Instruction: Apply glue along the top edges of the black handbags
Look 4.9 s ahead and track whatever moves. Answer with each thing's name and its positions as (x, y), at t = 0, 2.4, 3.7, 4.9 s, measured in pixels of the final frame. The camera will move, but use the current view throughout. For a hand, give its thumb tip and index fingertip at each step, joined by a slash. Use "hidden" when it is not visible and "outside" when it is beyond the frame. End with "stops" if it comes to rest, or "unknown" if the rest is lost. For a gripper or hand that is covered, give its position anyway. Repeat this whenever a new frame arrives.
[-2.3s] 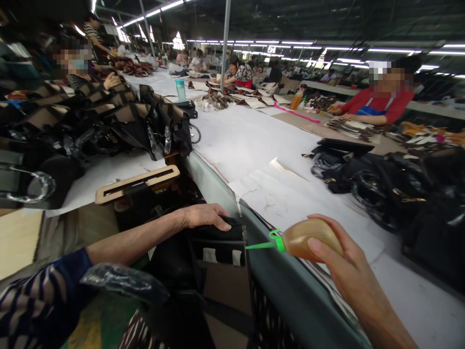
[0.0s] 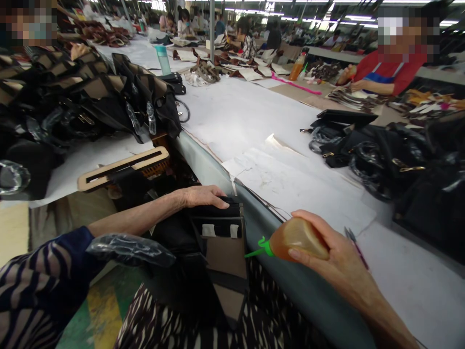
glue squeeze bottle with green nozzle: (294, 241) (290, 233) (309, 168) (303, 165)
black handbag with tan side panels: (196, 264) (191, 225) (238, 146) (241, 174)
left hand: (231, 209)/(231, 212) (220, 180)/(221, 187) (270, 123)/(264, 127) (265, 152)/(259, 157)
right hand: (290, 244)/(292, 217) (303, 220)/(283, 221) (316, 159)/(309, 163) (306, 160)/(306, 158)

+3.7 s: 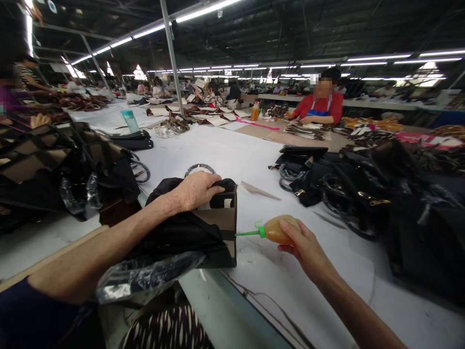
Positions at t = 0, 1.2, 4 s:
black handbag with tan side panels: (187, 225) (183, 285) (186, 286)
left hand: (222, 188)/(218, 192) (218, 233)/(212, 240) (219, 224)/(213, 225)
right hand: (283, 220)/(279, 221) (272, 223)/(274, 215) unknown

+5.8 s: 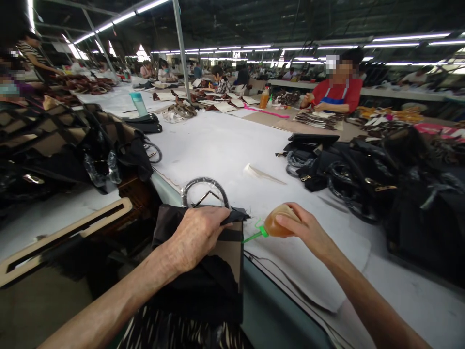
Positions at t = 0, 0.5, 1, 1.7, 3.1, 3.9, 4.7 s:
glue squeeze bottle with green nozzle: (280, 222) (281, 223) (282, 228) (283, 238) (296, 269) (305, 289) (317, 317)
left hand: (225, 223)/(224, 228) (224, 225)/(225, 228) (224, 225)/(223, 230) (223, 224)/(224, 227) (227, 223)/(223, 225) (227, 221)/(219, 227) (227, 213)/(219, 219)
right hand: (277, 215)/(278, 213) (281, 215)/(279, 215) (281, 221)/(278, 219) (284, 231)/(279, 228) (296, 262)/(287, 252) (309, 274)/(296, 280) (317, 296)/(298, 298)

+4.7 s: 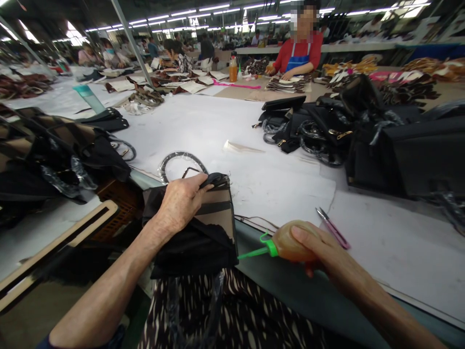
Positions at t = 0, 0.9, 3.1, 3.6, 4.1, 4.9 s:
glue squeeze bottle with green nozzle: (294, 242) outside (283, 111) (270, 108) (288, 126) (284, 113)
black handbag with tan side panels: (192, 229) (182, 222) (215, 189) (204, 189) (227, 180) (237, 189)
left hand: (209, 185)/(203, 192) (201, 171)/(201, 176) (206, 233)/(214, 229) (188, 190)/(184, 184) (208, 167)/(203, 156) (219, 142)/(217, 155)
right hand: (292, 228)/(281, 235) (444, 129)/(419, 121) (297, 98)/(264, 114) (289, 92)/(256, 107) (308, 105)/(273, 120) (302, 95)/(268, 106)

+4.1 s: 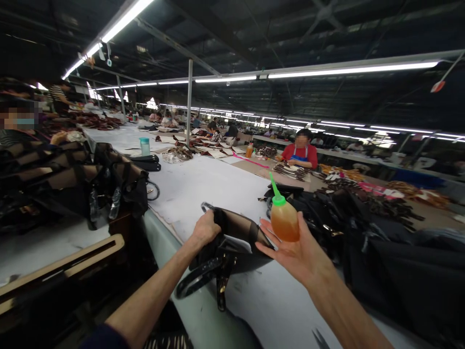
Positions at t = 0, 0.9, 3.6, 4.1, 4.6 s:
glue squeeze bottle with green nozzle: (284, 220) (281, 211) (301, 223) (307, 257) (285, 250)
black handbag with tan side panels: (231, 247) (239, 259) hidden (188, 295) (149, 332)
left hand: (219, 230)/(217, 219) (233, 213)/(229, 222) unknown
right hand: (296, 211)/(274, 212) (292, 204)/(272, 202) (329, 237)/(290, 216) (308, 245)/(292, 242) (282, 253)/(292, 230)

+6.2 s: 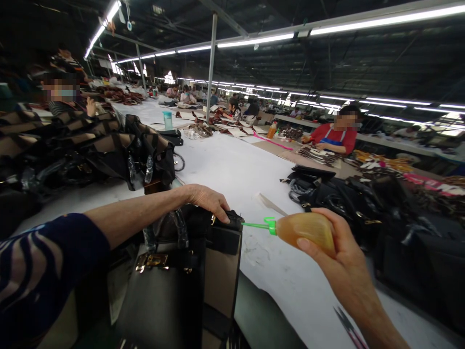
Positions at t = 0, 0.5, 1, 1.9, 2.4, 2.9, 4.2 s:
glue squeeze bottle with green nozzle: (302, 233) (299, 235) (305, 235) (300, 245) (301, 255) (300, 271) (302, 259)
black handbag with tan side panels: (182, 283) (183, 277) (190, 275) (194, 274) (197, 271) (200, 269) (202, 265)
left hand: (229, 224)/(226, 228) (230, 225)/(226, 228) (234, 223)/(230, 226) (235, 222)/(232, 224) (235, 221)/(233, 222) stops
right hand: (298, 236)/(310, 212) (296, 238)/(306, 216) (303, 232)/(310, 215) (297, 245)/(304, 223) (298, 257)/(303, 232) (296, 271)/(301, 247) (298, 262)/(310, 237)

